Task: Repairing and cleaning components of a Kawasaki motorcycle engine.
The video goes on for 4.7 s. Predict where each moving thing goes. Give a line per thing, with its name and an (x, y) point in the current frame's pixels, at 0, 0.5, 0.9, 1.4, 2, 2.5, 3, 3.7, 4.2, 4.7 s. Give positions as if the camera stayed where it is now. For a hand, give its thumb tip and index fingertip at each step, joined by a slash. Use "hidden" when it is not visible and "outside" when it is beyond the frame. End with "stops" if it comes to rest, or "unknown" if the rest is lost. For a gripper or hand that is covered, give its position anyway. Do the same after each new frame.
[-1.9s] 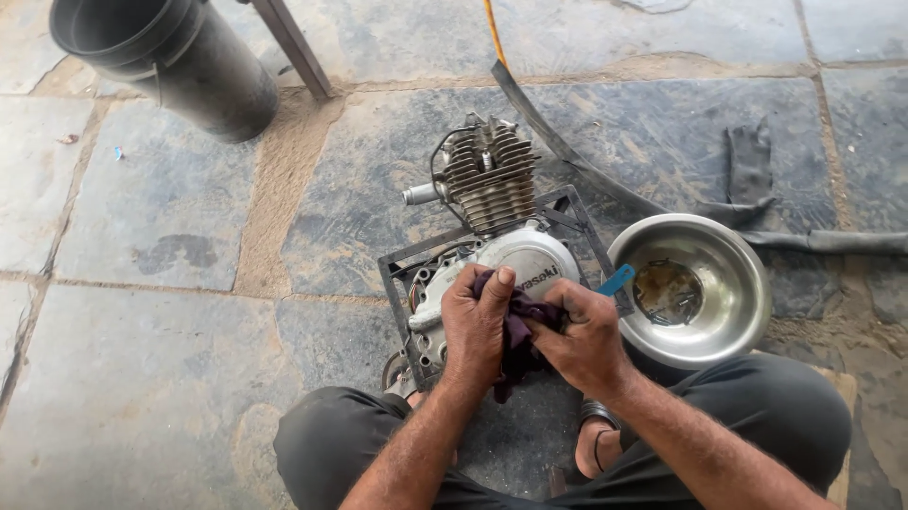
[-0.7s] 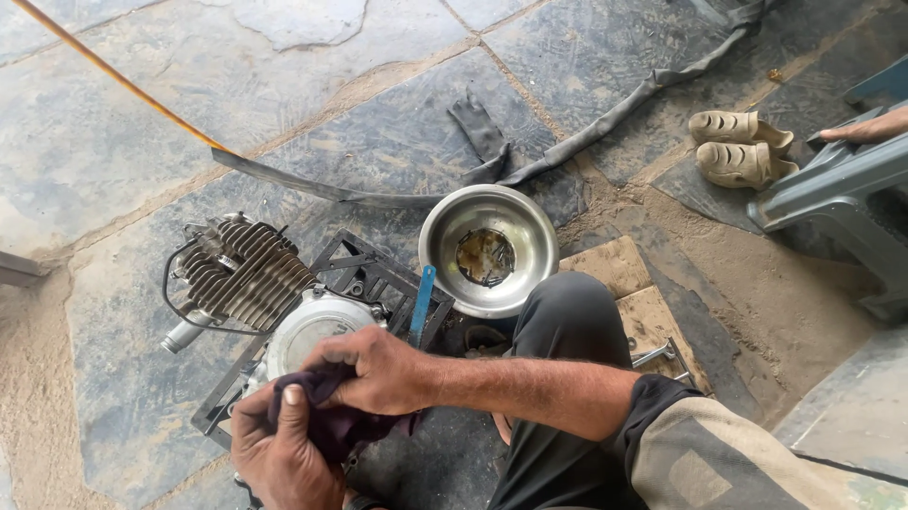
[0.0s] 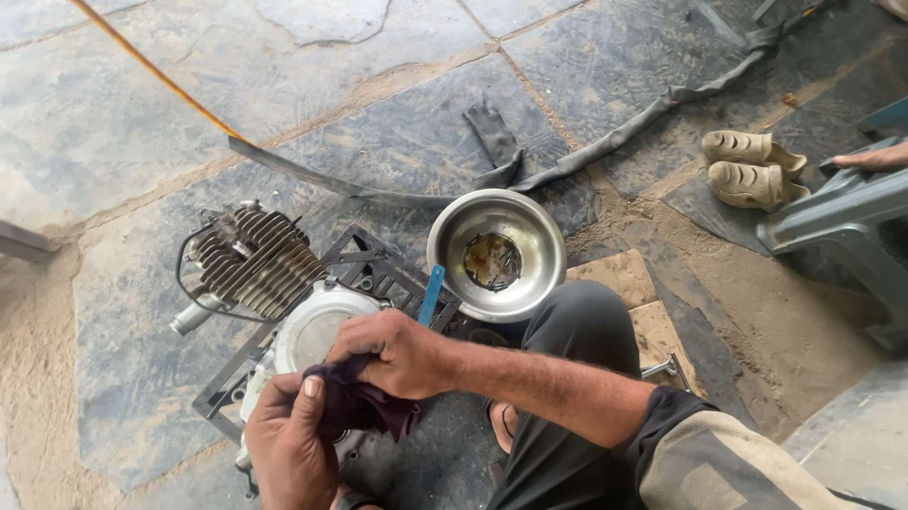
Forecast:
purple cloth rag: (360, 401) (359, 371) (320, 362) (327, 362) (348, 383) (349, 394) (336, 389) (381, 406) (352, 403) (335, 379)
small steel bolt: hidden hidden hidden hidden hidden hidden hidden (350, 379) (345, 368) (340, 358)
left hand: (310, 382)/(314, 379) (306, 353)/(289, 341) (293, 363)/(258, 352) (290, 359)/(287, 338) (315, 361)/(321, 378) (335, 360)/(320, 350) (312, 368)/(301, 364) (358, 386)/(329, 378) (314, 364)/(321, 358) (357, 362)/(246, 333)
right hand: (348, 376)/(333, 369) (361, 341)/(345, 339) (347, 336)/(326, 320) (341, 326)/(327, 314) (350, 349)/(324, 342) (345, 350)/(337, 343) (329, 369)/(327, 366) (343, 345)/(346, 367) (344, 361)/(347, 342) (350, 360)/(331, 350)

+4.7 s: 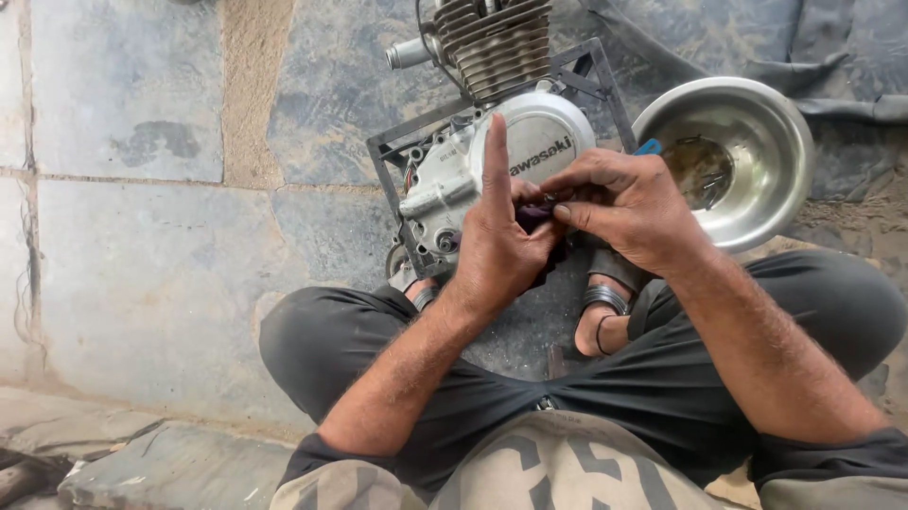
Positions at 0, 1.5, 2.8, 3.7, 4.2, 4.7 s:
purple cloth rag: (535, 221) (551, 205) (530, 212) (521, 212) (524, 208) (527, 206)
small steel bolt: (550, 204) (559, 172) hidden (600, 203) hidden hidden
left hand: (559, 217)/(487, 121) (570, 198)/(523, 121) (501, 135)/(477, 97) (502, 133)/(487, 102) stops
right hand: (559, 212)/(546, 190) (569, 164)/(554, 164) (803, 113)/(807, 126) (607, 219)/(606, 207) (608, 218)/(610, 215) (588, 207)/(598, 205)

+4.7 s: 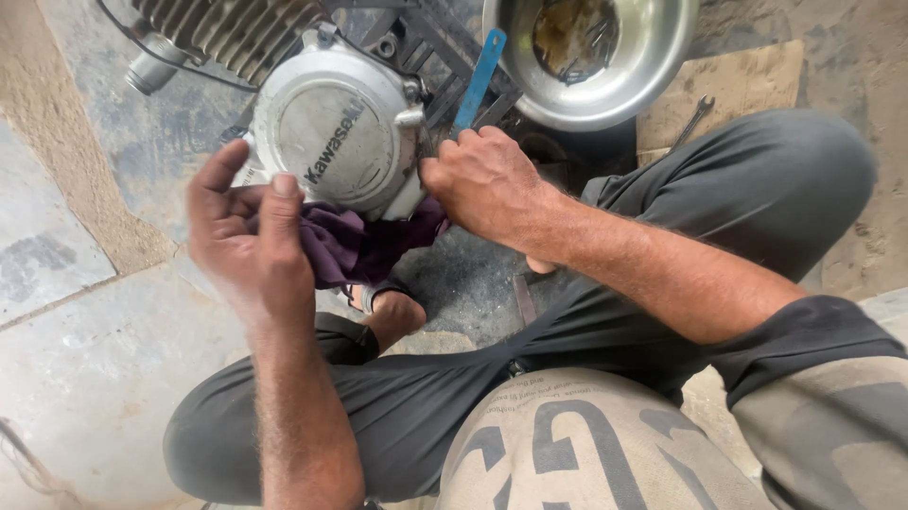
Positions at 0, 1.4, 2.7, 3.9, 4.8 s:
purple cloth rag: (362, 241) (381, 279) (350, 256) (332, 286) (388, 281)
left hand: (280, 179)/(241, 152) (347, 221)/(306, 189) (331, 210)/(286, 177) (303, 305)/(269, 241) (374, 282)/(387, 252)
right hand: (446, 187)/(454, 180) (609, 97)/(604, 94) (578, 90)/(576, 81) (372, 256)/(358, 244) (413, 299)/(380, 281)

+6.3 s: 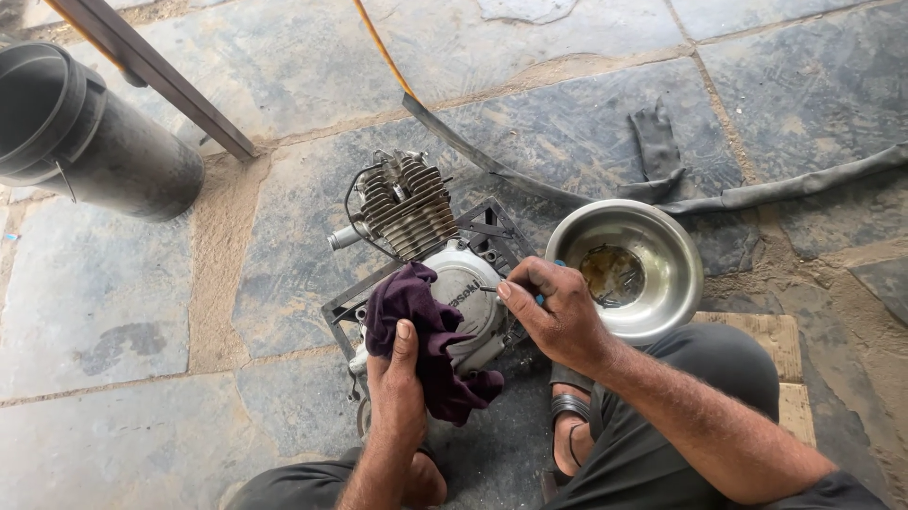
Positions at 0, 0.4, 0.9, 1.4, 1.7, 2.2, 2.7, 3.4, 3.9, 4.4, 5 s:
purple cloth rag: (426, 333) (426, 335) (416, 335) (413, 333) (413, 334) (413, 334) (409, 333) (406, 334) (423, 325) (438, 324) (420, 314)
small steel bolt: (491, 289) (490, 287) (488, 284) (487, 284) (487, 285) (487, 282) (483, 285) (486, 280) (483, 287) (486, 279) (490, 271)
left hand: (402, 322)/(410, 305) (408, 321)/(414, 309) (396, 315)/(399, 298) (391, 316)/(394, 298) (390, 316)/(395, 299) (391, 314)/(392, 299) (386, 312)/(394, 301) (383, 311)/(397, 306) (409, 312)/(418, 304) (451, 329)/(441, 310) (386, 318)/(408, 294)
right hand: (502, 288)/(511, 296) (505, 286)/(512, 294) (503, 286)/(511, 290) (502, 287)/(511, 289) (501, 288)/(509, 289) (500, 285)/(507, 284) (496, 287)/(501, 286) (499, 282)/(503, 282) (488, 287)/(493, 280) (468, 331)/(469, 317) (500, 276)/(502, 279)

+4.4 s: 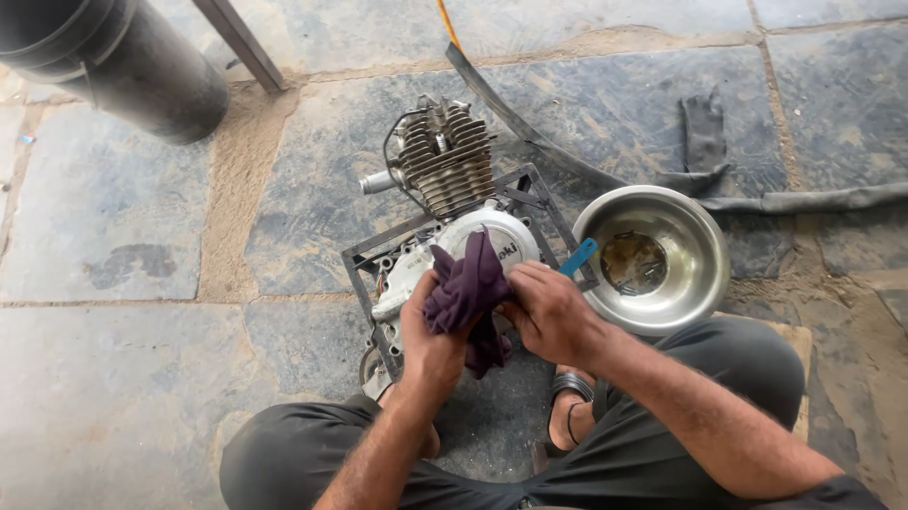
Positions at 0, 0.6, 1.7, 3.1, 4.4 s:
purple cloth rag: (470, 295) (453, 282) (367, 266) (452, 275) (479, 313)
small steel bolt: (529, 257) (533, 249) hidden (515, 251) (504, 283)
left hand: (483, 302)/(474, 281) (421, 280)/(442, 259) (369, 262)/(345, 235) (442, 258)/(438, 243) (497, 295)/(491, 278)
right hand: (498, 307)/(502, 293) (544, 257)/(543, 260) (508, 314)/(508, 308) (523, 258)/(514, 245) (521, 293)/(509, 285)

